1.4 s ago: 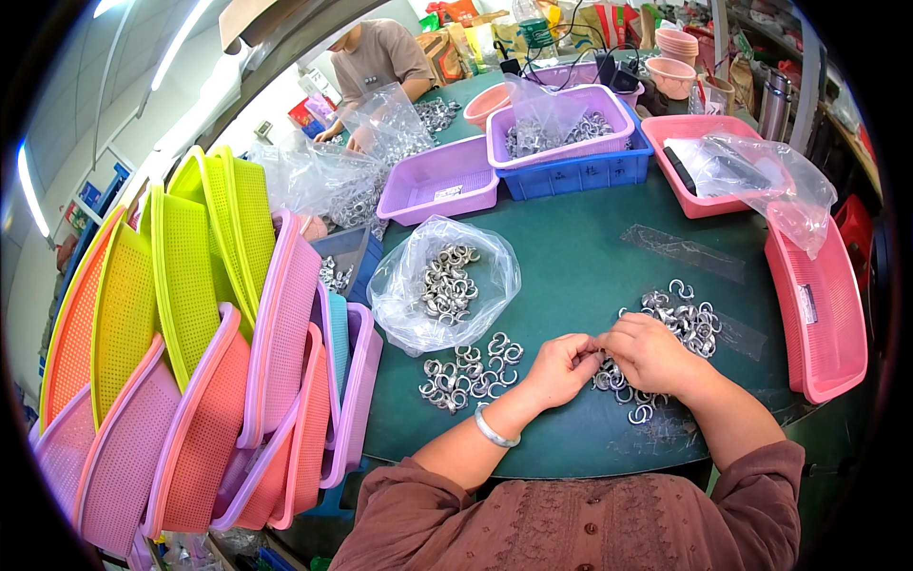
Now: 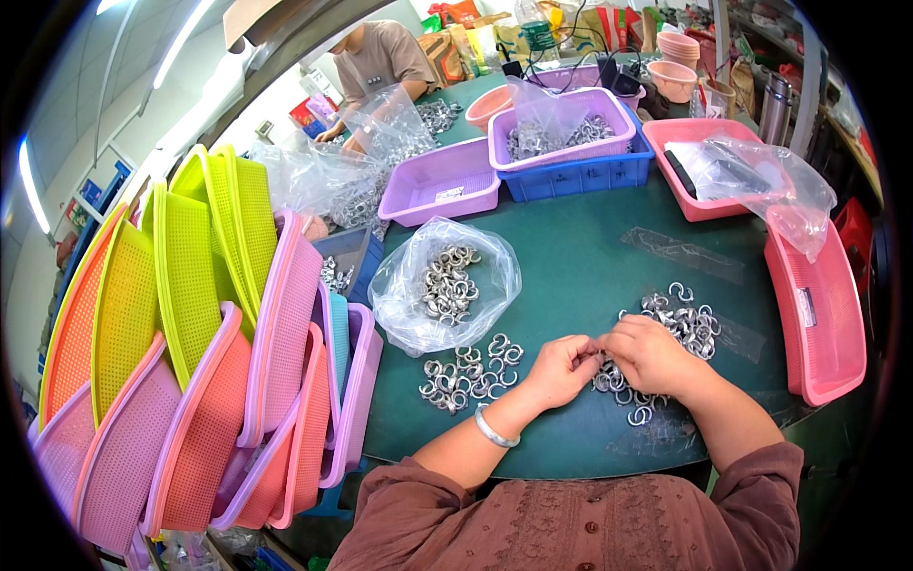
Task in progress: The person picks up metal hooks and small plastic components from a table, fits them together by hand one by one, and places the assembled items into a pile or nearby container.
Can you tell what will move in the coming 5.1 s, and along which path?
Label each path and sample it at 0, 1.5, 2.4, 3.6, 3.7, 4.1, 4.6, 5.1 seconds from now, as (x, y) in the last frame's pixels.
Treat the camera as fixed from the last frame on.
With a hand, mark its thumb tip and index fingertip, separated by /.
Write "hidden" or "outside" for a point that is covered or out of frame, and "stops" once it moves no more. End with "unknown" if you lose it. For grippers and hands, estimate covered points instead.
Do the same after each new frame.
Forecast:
silver C-shaped metal hook: (602, 350) (598, 337) (596, 334) (606, 335) (604, 335) (604, 330) (599, 335) (595, 335)
left hand: (599, 358)/(598, 357) (592, 347)/(592, 347) (590, 338)/(600, 343) (602, 347)/(606, 342) (598, 347)/(600, 337) (597, 346)/(595, 335) (590, 333)/(594, 336) (582, 323)/(591, 340)
right hand: (614, 356)/(604, 347) (618, 336)/(615, 320) (610, 338)/(610, 334) (613, 345)/(613, 341) (611, 345)/(609, 339) (614, 334)/(605, 331) (607, 338)/(597, 349) (605, 342)/(599, 354)

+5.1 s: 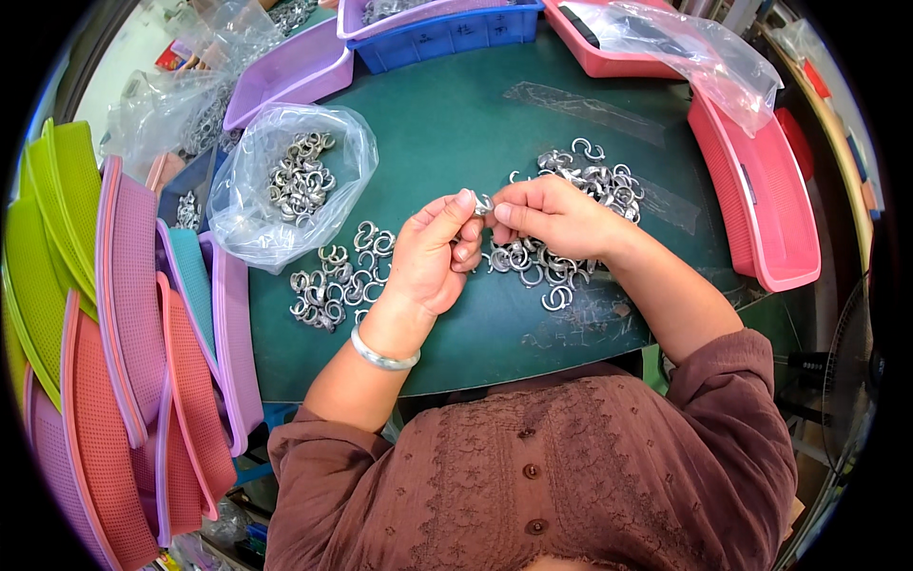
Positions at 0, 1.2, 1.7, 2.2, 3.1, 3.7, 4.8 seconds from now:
silver C-shaped metal hook: (481, 204) (479, 215) (485, 230) (483, 203) (489, 200) (485, 205) (444, 237)
left hand: (460, 190)/(477, 211) (461, 196)/(469, 218) (473, 218)/(478, 231) (477, 215)/(478, 203) (480, 215)/(482, 203) (471, 204)/(490, 194) (455, 201)/(468, 202)
right hand: (496, 211)/(491, 228) (495, 223)/(486, 224) (497, 230)/(489, 228) (500, 198)/(497, 202) (503, 200)/(496, 198) (504, 209)/(503, 200) (524, 206)/(514, 198)

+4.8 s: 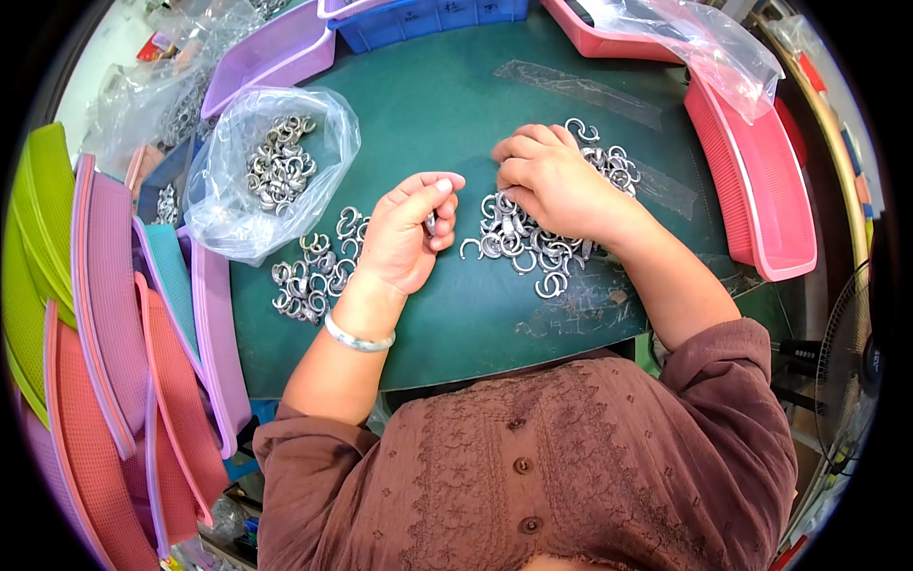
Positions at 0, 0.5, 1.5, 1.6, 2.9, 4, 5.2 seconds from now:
silver C-shaped metal hook: (431, 223) (437, 216) (442, 232) (442, 232) (452, 235) stops
silver C-shaped metal hook: hidden (492, 185) (470, 192) (469, 192) (472, 192) (475, 193) (477, 178)
left hand: (443, 184)/(456, 185) (482, 198)/(484, 186) (454, 190)/(470, 202) (454, 190)/(471, 203) (456, 188)/(475, 210) (470, 197)/(489, 213) (462, 185)/(476, 194)
right hand: (515, 188)/(505, 181) (502, 182)/(500, 175) (497, 191)/(482, 176) (495, 191)/(482, 176) (481, 194)/(483, 192) (483, 189)/(482, 199) (487, 162)/(474, 173)

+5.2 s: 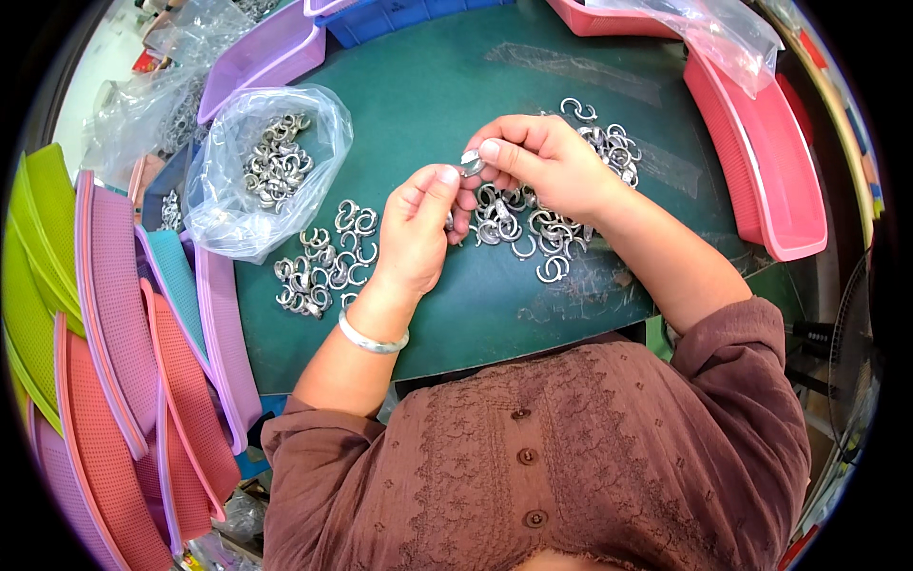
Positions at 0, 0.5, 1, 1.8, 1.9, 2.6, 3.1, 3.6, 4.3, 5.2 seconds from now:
silver C-shaped metal hook: (449, 221) (443, 219) (436, 217) (415, 210) (419, 212) (437, 221) (450, 227) (447, 231) (446, 227) hidden
silver C-shaped metal hook: (471, 163) (461, 166) (460, 174) (420, 187) (431, 190) hidden hidden hidden hidden hidden
silver C-shaped metal hook: hidden hidden hidden (497, 168) (497, 168) (484, 177) (480, 189) (480, 194) (452, 219) hidden
silver C-shaped metal hook: hidden hidden hidden hidden hidden hidden hidden (502, 172) (472, 174) (497, 165)
left hand: (455, 171)/(471, 179) (457, 173)/(460, 175) (432, 168)/(451, 179) (415, 178)/(420, 171) (422, 178)/(435, 165) (471, 177)/(477, 186) (464, 185)/(475, 195) (463, 189)/(477, 205) (459, 183)/(481, 193) (487, 171)/(497, 181)
right hand: (479, 147)/(467, 158) (481, 160)/(461, 156) (474, 188)/(458, 163) (518, 172)/(505, 161) (515, 172)/(503, 165) (501, 186)/(493, 172) (502, 195)/(476, 158) (510, 182)/(490, 164) (484, 173)/(486, 177) (508, 162)/(515, 163)

